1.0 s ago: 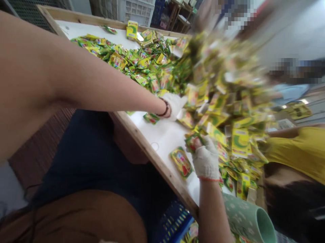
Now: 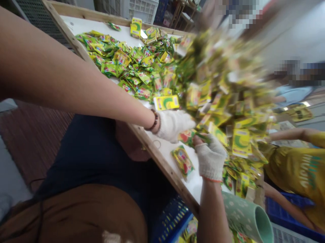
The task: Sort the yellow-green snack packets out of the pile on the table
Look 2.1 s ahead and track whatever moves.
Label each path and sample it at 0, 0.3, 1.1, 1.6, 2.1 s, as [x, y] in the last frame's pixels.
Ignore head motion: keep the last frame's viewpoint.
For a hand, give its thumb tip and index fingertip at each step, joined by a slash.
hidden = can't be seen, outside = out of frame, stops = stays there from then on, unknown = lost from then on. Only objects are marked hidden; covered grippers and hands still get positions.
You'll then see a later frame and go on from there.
yellow-green snack packet with red print: [186, 136] [187, 136] [183, 137] [177, 138] [174, 142]
left hand: [175, 140]/[187, 130] [178, 141]/[187, 129] [190, 138]/[187, 131] [185, 132]/[183, 121] [174, 132]/[179, 131]
right hand: [195, 136]/[196, 136] [196, 135]/[198, 135] [187, 139]/[189, 144] [190, 135]/[197, 132] [186, 137]/[185, 136]

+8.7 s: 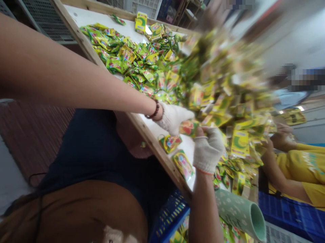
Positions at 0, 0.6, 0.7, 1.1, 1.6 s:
yellow-green snack packet with red print: [188, 128] [190, 126] [190, 128] [173, 123] [166, 131]
left hand: [175, 133]/[187, 123] [181, 134]/[193, 119] [186, 133]/[189, 123] [175, 114]/[181, 107] [168, 118]/[175, 115]
right hand: [200, 129]/[199, 129] [192, 132]/[190, 129] [187, 134]/[186, 136] [184, 125]/[190, 121] [179, 127]/[181, 122]

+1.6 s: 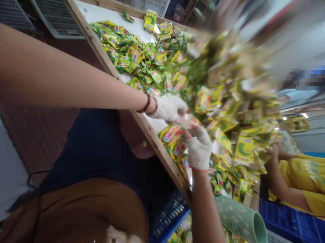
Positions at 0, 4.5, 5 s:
green snack sachets: hidden [197, 100] [199, 111]
black smartphone: hidden [209, 208] [214, 204]
left hand: [174, 121]/[182, 118] [193, 99]/[197, 94] unknown
right hand: [185, 131]/[188, 126] [226, 231]/[212, 223] [228, 242]/[224, 222]

